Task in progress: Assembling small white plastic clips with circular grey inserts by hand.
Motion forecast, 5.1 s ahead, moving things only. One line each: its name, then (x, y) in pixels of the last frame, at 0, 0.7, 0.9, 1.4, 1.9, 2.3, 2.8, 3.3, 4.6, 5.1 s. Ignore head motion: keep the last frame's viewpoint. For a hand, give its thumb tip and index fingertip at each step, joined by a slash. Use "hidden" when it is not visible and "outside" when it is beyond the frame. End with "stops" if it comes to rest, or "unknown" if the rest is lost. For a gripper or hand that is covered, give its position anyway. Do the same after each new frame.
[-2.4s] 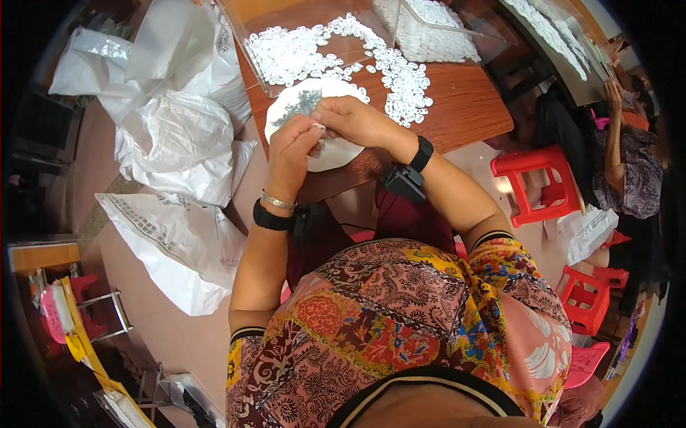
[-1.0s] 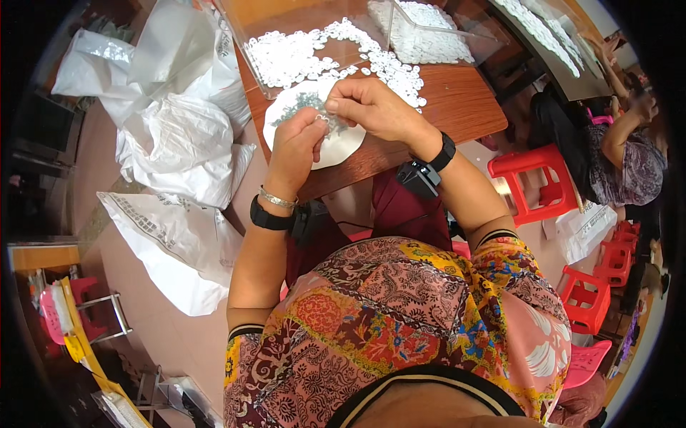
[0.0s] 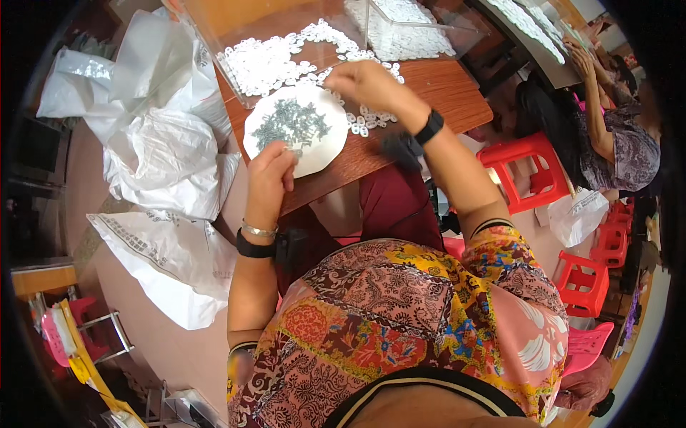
white plastic clip half: (289, 149) (292, 147) (294, 141) (304, 124) (312, 121) (316, 128) (317, 123) (332, 131) (331, 148) hidden
white plastic clip half: hidden hidden (350, 67) (325, 94) (318, 103) (317, 115) (319, 120) (332, 128) (332, 147) hidden
left hand: (290, 154)/(292, 169) (290, 149)/(296, 162) (293, 144)/(300, 155) (305, 126)/(312, 139) (309, 124)/(317, 138) (314, 130)/(319, 147) (315, 128)/(323, 144) (321, 127)/(334, 142) (317, 146)/(332, 158) (295, 146)/(315, 150)
right hand: (330, 89)/(329, 88) (359, 76)/(358, 72) (353, 68)/(351, 65) (331, 94)/(317, 89) (330, 98)/(312, 96) (327, 115)/(314, 111) (329, 134)/(313, 117) (341, 138)/(325, 120) (334, 152)/(327, 141) (386, 11)/outside

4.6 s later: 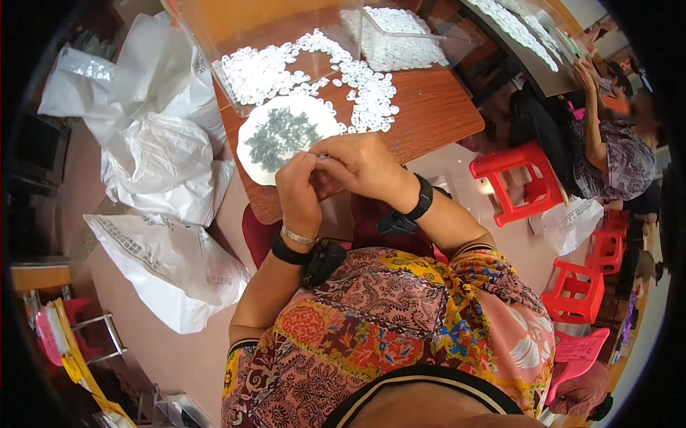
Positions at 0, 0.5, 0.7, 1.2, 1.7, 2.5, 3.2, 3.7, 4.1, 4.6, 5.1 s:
white plastic clip half: hidden hidden hidden hidden (326, 82) (302, 162) (300, 172) (298, 179) (296, 180) (268, 175) hidden
left hand: (307, 156)/(322, 167) (285, 156)/(305, 160) (280, 156)/(299, 159) (271, 159)/(288, 161) (279, 158)/(296, 160) (303, 168)/(315, 179) (293, 179)/(307, 188) (295, 182)/(299, 188) (298, 183)/(304, 192) (270, 179)/(279, 186) unknown
right hand: (323, 162)/(316, 150) (377, 22)/(378, 8) (386, 4)/outside (325, 86)/(323, 81) (331, 83)/(332, 84) (309, 163)/(308, 164) (311, 184)/(309, 176) (308, 182)/(303, 175) (305, 178)/(307, 173) (300, 147)/(295, 145) (297, 134)/(297, 130)

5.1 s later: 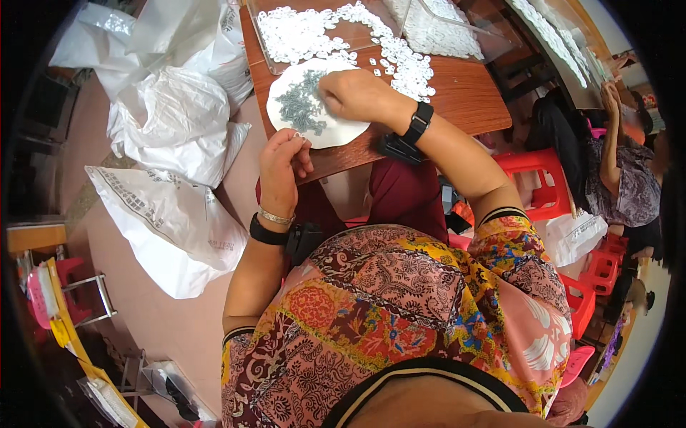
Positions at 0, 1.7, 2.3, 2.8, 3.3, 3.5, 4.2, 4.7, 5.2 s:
white plastic clip half: hidden (301, 140) hidden hidden (326, 124) (339, 124) (356, 126) (356, 128) (349, 130)
small circular grey insert: hidden hidden hidden hidden (361, 102) (355, 114) (360, 123) (360, 125) hidden
right hand: (331, 98)/(331, 96) (327, 100)/(320, 99) (332, 95)/(329, 93) (329, 94)/(324, 90) (370, 103)/(362, 108) (364, 112)/(358, 118) (365, 118)/(365, 126) (366, 121)/(366, 125) (358, 127)/(361, 128)

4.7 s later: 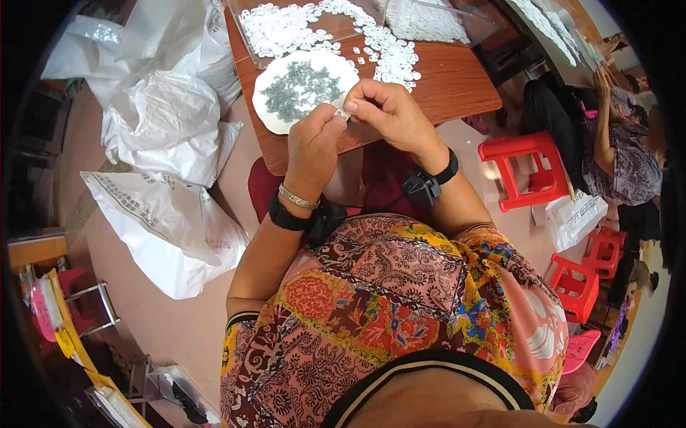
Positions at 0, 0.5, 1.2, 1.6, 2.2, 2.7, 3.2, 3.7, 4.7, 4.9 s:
white plastic clip half: (341, 113) (334, 116) (329, 117) (310, 104) (305, 99) (311, 99) (326, 106) (319, 107) (322, 108) (324, 111)
white plastic clip half: hidden hidden hidden hidden (333, 62) (326, 103) (337, 100) (333, 103) (334, 108) (339, 97)
left hand: (338, 118)/(338, 132) (334, 121)/(329, 133) (330, 118)/(333, 132) (307, 107)/(316, 120) (300, 99)/(314, 108) (304, 103)/(318, 107) (320, 108)/(333, 113) (310, 109)/(324, 113) (317, 112)/(329, 116) (321, 114)/(331, 118)
right hand: (350, 105)/(351, 110) (342, 112)/(346, 113) (339, 111)/(343, 113) (365, 49)/(367, 47) (340, 58)/(331, 60) (333, 105)/(320, 97) (344, 90)/(337, 89) (343, 106)/(336, 96) (343, 108)/(340, 103) (348, 97)/(343, 92)

